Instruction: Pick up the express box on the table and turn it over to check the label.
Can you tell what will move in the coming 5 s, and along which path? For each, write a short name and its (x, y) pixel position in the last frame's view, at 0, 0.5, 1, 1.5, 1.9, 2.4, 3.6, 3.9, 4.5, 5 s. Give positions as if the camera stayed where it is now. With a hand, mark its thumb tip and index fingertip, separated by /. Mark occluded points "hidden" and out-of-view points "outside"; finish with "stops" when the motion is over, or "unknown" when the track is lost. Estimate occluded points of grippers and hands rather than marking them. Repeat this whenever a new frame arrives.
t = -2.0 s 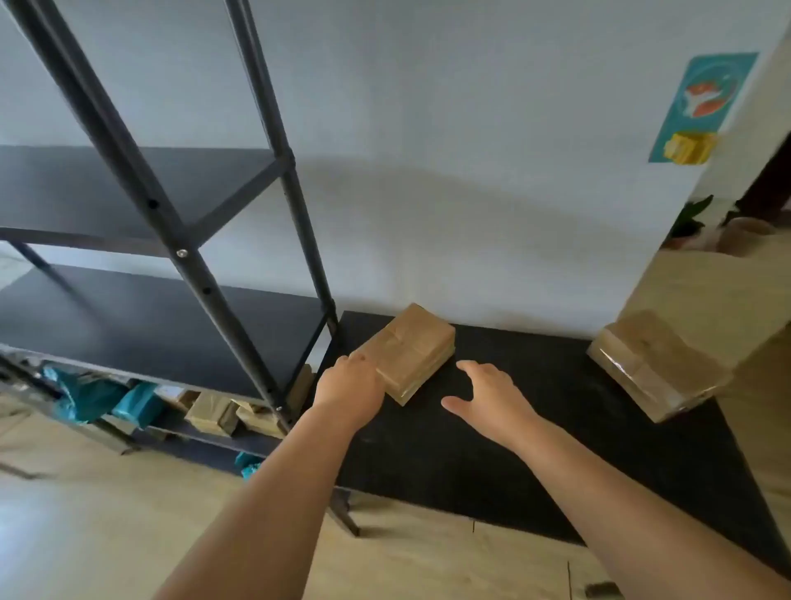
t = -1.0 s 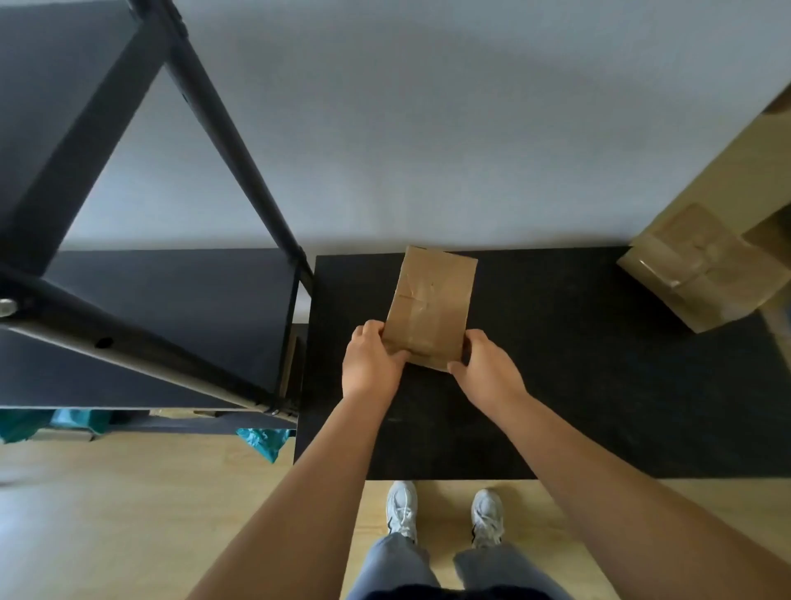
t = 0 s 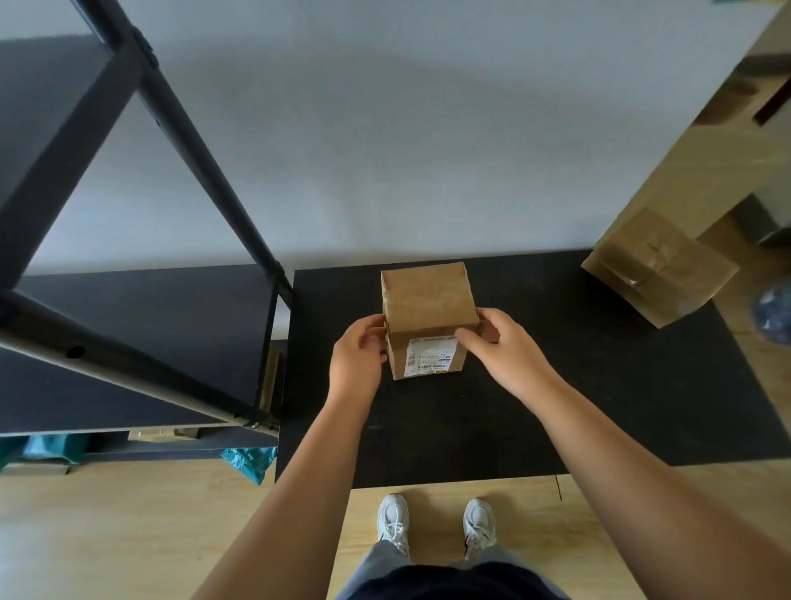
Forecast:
small brown cardboard express box: (428, 319) (433, 327) (439, 373) (446, 362) (430, 341) (440, 346) (449, 363) (443, 355) (453, 310) (445, 299)
left hand: (375, 331)/(384, 318) (398, 332)/(389, 326) (405, 370)/(400, 359) (409, 374)/(419, 329) (421, 371)/(403, 357) (403, 337)/(398, 309) (425, 368)/(421, 366) (418, 373)/(409, 361) (399, 321)/(400, 309) (385, 321)/(385, 301)
right hand: (457, 331)/(469, 310) (469, 324)/(468, 328) (451, 383)/(460, 336) (469, 364)/(478, 321) (489, 370)/(510, 339) (472, 360)/(490, 334) (468, 375)/(474, 369) (472, 349)/(480, 349) (504, 324)/(501, 299) (500, 322)/(499, 289)

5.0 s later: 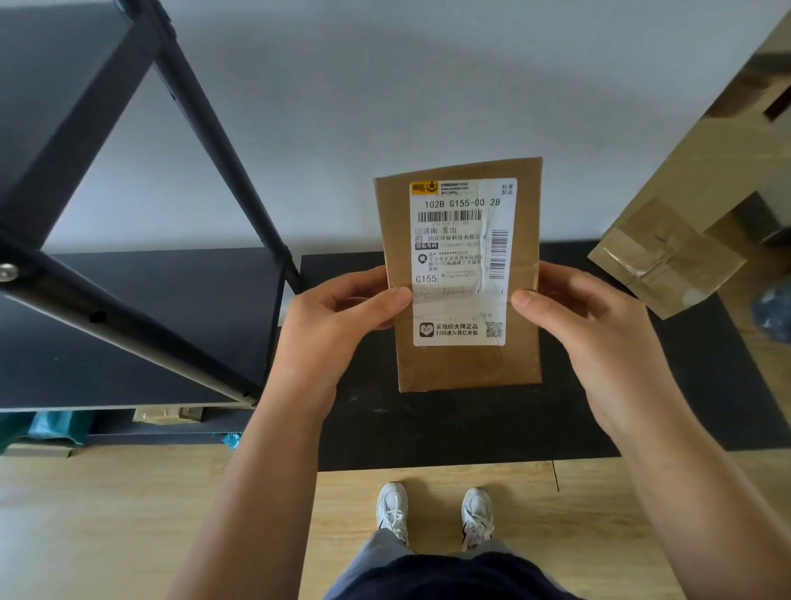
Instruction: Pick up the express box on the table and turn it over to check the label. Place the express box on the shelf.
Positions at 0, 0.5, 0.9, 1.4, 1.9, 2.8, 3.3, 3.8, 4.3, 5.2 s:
small brown cardboard express box: (463, 275) (444, 281) (447, 249) (498, 224) (430, 293) outside outside outside outside outside
left hand: (402, 295)/(401, 277) (374, 291)/(379, 276) (355, 265)/(368, 242) (379, 253)/(387, 221) (373, 290)/(371, 277) outside outside outside outside outside
right hand: (517, 298)/(515, 266) (507, 318)/(513, 281) (562, 275)/(539, 232) (618, 252)/(577, 215) (508, 312)/(506, 268) outside outside outside outside outside

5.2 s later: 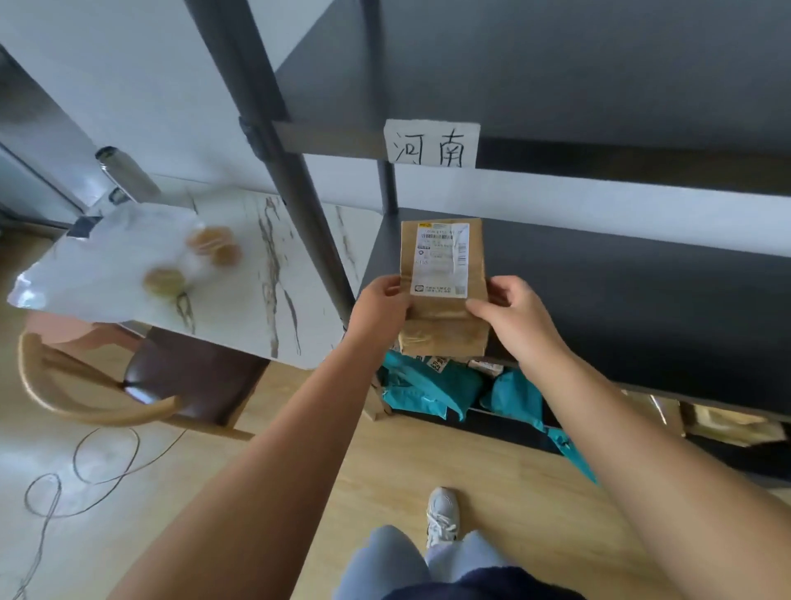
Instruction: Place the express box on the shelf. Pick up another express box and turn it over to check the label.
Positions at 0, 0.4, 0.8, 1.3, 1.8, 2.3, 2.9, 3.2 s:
small brown cardboard express box: (442, 285) (421, 253) (415, 239) (463, 276) hidden hidden hidden hidden
left hand: (409, 298)/(408, 281) (396, 262)/(409, 255) (453, 277)/(460, 250) outside outside outside outside outside
right hand: (466, 298)/(483, 279) (440, 277)/(453, 255) (492, 317)/(503, 306) outside outside outside outside outside

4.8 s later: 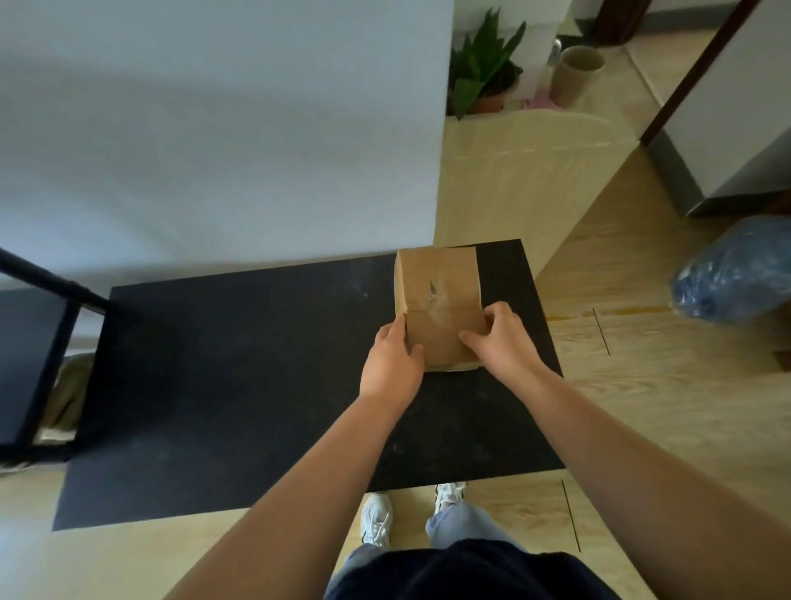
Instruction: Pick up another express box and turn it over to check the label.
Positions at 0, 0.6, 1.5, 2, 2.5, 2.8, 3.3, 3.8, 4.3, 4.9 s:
small brown cardboard express box: (440, 307) (381, 367) (371, 336) (377, 328) (379, 368) (380, 373) (371, 363) (374, 360) (382, 369) (386, 380)
left hand: (416, 341)/(404, 307) (339, 413)/(338, 381) (330, 339)/(317, 327) (340, 351)/(337, 336) (344, 370)/(331, 346) (344, 391)/(346, 351) (361, 390)/(355, 362) (334, 385)/(344, 363) (353, 384)/(354, 365) (352, 389)/(327, 361)
right hand: (460, 329)/(481, 310) (386, 421)/(428, 375) (400, 337)/(419, 314) (403, 341)/(418, 316) (400, 361)/(409, 340) (403, 380)/(417, 342) (405, 388)/(413, 355) (418, 388)/(411, 358) (420, 371)/(426, 337) (400, 391)/(424, 377)

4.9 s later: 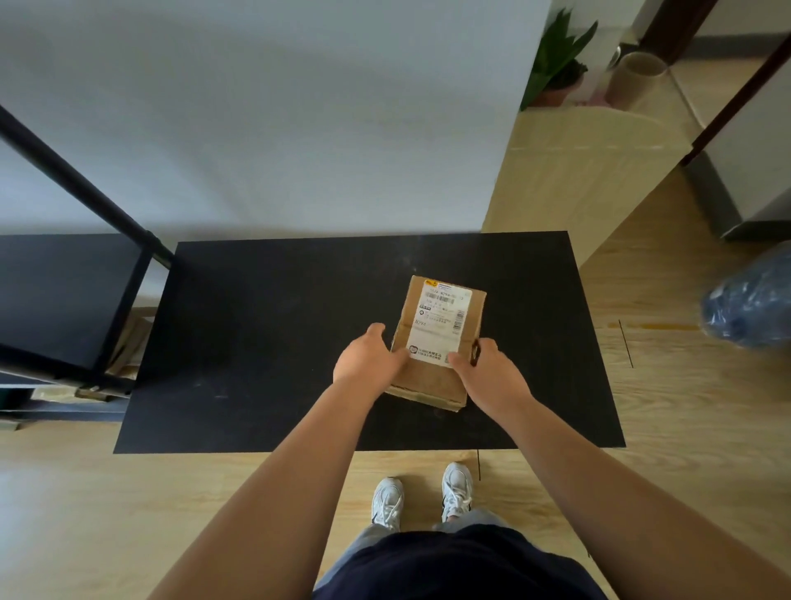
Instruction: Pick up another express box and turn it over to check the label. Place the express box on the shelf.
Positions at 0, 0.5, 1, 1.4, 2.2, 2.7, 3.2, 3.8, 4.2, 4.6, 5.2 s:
small brown cardboard express box: (436, 343) (437, 348) (425, 311) (407, 323) (211, 540) outside outside outside outside outside outside
left hand: (406, 346)/(380, 321) (409, 352)/(394, 343) (376, 318)/(371, 302) (353, 332)/(352, 310) (145, 592)/(154, 548) outside outside outside outside outside outside
right hand: (451, 353)/(471, 345) (456, 362)/(475, 348) (456, 330)/(465, 310) (440, 346)/(452, 317) (249, 555)/(267, 496) outside outside outside outside outside outside

